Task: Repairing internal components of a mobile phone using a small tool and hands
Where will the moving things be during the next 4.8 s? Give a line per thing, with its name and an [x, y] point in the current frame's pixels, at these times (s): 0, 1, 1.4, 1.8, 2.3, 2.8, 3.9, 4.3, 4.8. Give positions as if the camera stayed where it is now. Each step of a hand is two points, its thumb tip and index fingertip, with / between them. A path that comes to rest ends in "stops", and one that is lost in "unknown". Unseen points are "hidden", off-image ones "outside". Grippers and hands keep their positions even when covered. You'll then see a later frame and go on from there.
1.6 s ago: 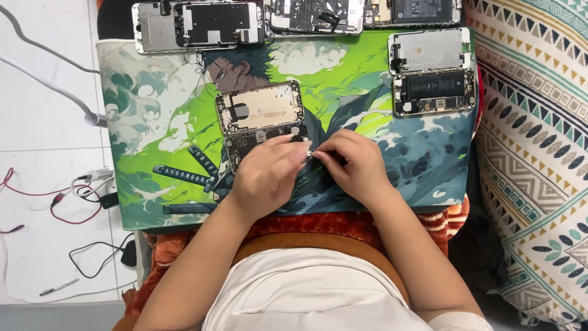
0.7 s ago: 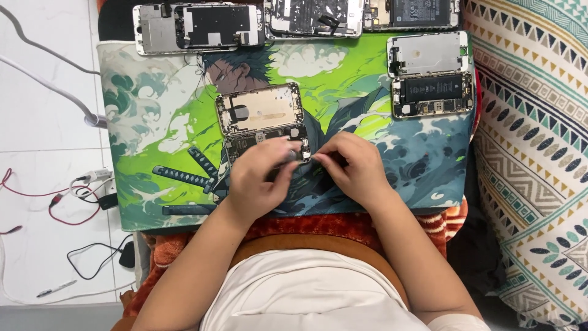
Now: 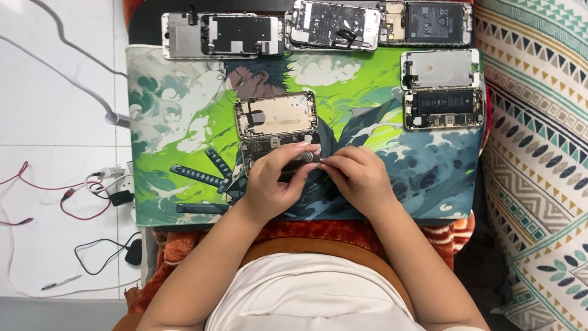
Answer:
small silver precision screwdriver: [307, 157] [303, 155] [294, 152] [295, 150] [309, 162] [309, 162] [307, 162] [304, 154] [308, 148]
left hand: [315, 161]/[305, 142] [311, 159]/[293, 138] [305, 155]/[284, 135] [299, 153]/[284, 136] [314, 166]/[309, 154] [314, 165]/[308, 153] [299, 161]/[312, 157] [313, 157]/[310, 140] [312, 150]/[313, 133]
right hand: [327, 160]/[325, 159] [337, 151]/[339, 155] [343, 150]/[345, 151] [340, 149]/[338, 147] [328, 159]/[329, 159] [330, 161]/[329, 160] [335, 155]/[334, 154] [335, 154]/[338, 153] [328, 167]/[333, 167]

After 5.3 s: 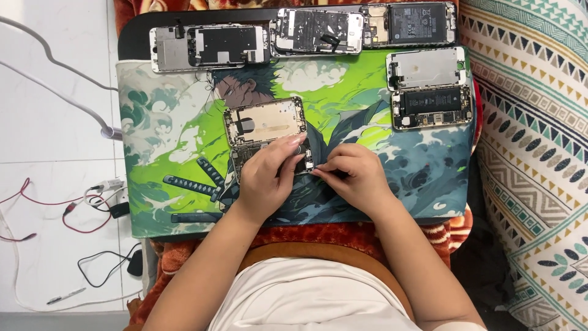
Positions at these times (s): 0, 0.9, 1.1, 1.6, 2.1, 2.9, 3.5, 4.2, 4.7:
small silver precision screwdriver: [297, 150] [299, 162] [294, 154] [301, 153] [300, 154] [300, 154] [302, 157] stops
left hand: [302, 153]/[301, 139] [307, 162]/[325, 146] [295, 165]/[317, 144] [306, 153]/[314, 137] [306, 159]/[297, 140] [305, 158]/[303, 140] [309, 161]/[314, 146] [299, 171]/[319, 152] [305, 164]/[298, 149]

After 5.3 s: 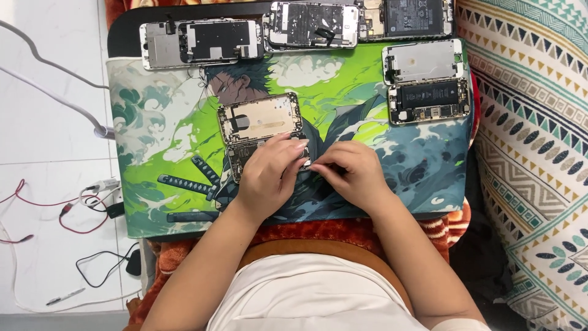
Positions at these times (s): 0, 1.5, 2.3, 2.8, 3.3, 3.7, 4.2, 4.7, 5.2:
left hand: [305, 156]/[305, 143] [296, 173]/[323, 153] [300, 155]/[293, 133] [306, 155]/[307, 133] [301, 167]/[320, 151] [301, 155]/[297, 137] [308, 159]/[321, 151] [308, 162]/[320, 145] [310, 160]/[301, 141]

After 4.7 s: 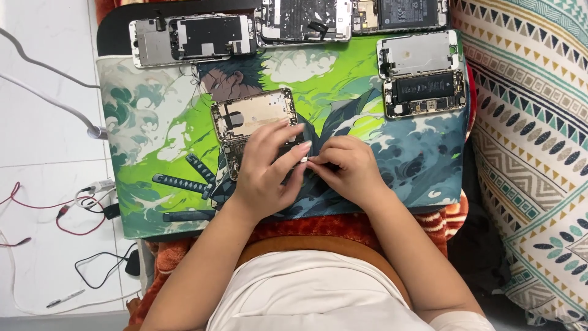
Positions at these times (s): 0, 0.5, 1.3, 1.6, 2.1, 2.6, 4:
small silver precision screwdriver: [292, 154] [297, 152] [30, 147] outside outside [235, 144] [298, 152]
left hand: [304, 159]/[314, 141] [306, 157]/[296, 138] [68, 136]/outside outside outside [257, 150]/[219, 125] [305, 147]/[315, 131]
right hand: [312, 158]/[317, 163] [314, 155]/[319, 156] [323, 154]/[322, 151] [319, 155]/[318, 151] [316, 161]/[322, 157] [321, 153]/[317, 155] [311, 166]/[318, 169]

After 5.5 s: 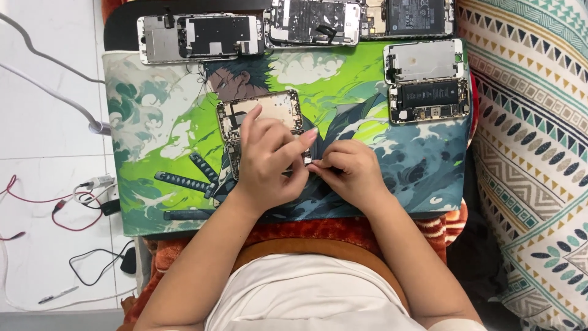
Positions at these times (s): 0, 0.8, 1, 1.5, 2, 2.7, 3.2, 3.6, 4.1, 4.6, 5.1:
small silver precision screwdriver: [296, 147] [291, 134] [292, 138] [270, 130] [293, 135] [303, 148] [272, 134] [177, 132] [186, 127] [186, 129] [194, 127]
left hand: [296, 154]/[319, 132] [297, 137]/[293, 117] [300, 141]/[292, 118] [280, 137]/[253, 112] [303, 143]/[291, 113] [310, 155]/[302, 131] [283, 139]/[262, 118] [183, 131]/[139, 115] [189, 129]/[150, 112] [190, 130]/[151, 113] [206, 128]/[162, 103]
right hand: [314, 160]/[321, 167] [315, 157]/[319, 158] [316, 155]/[320, 154] [321, 151]/[320, 150] [325, 154]/[332, 153] [327, 157]/[331, 152] [328, 150]/[329, 154] [295, 142]/[304, 144] [266, 116]/[269, 112] [265, 119]/[267, 112] [329, 85]/[325, 103]

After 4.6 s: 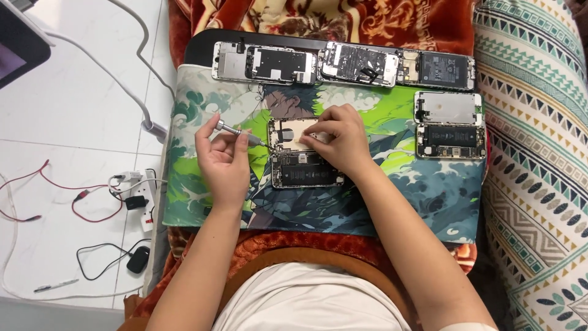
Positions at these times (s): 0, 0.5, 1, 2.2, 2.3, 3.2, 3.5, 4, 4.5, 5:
small silver precision screwdriver: [241, 134] [256, 131] [301, 121] [299, 124] [299, 124] [302, 125] [301, 129] [314, 143] [333, 152] [335, 153]
left hand: [244, 136]/[217, 117] [264, 134]/[239, 108] [306, 127]/[295, 104] [304, 131]/[291, 108] [303, 130]/[289, 108] [305, 132]/[296, 109] [306, 136]/[292, 113] [320, 150]/[312, 131] [338, 157]/[338, 139] [339, 159]/[342, 142]
right hand: [304, 137]/[307, 132] [364, 115]/[358, 130] [346, 132]/[346, 136] [315, 139]/[318, 136] [315, 140]/[317, 137] [316, 142]/[317, 135] [351, 150]/[350, 147] [333, 188]/[346, 155] stops

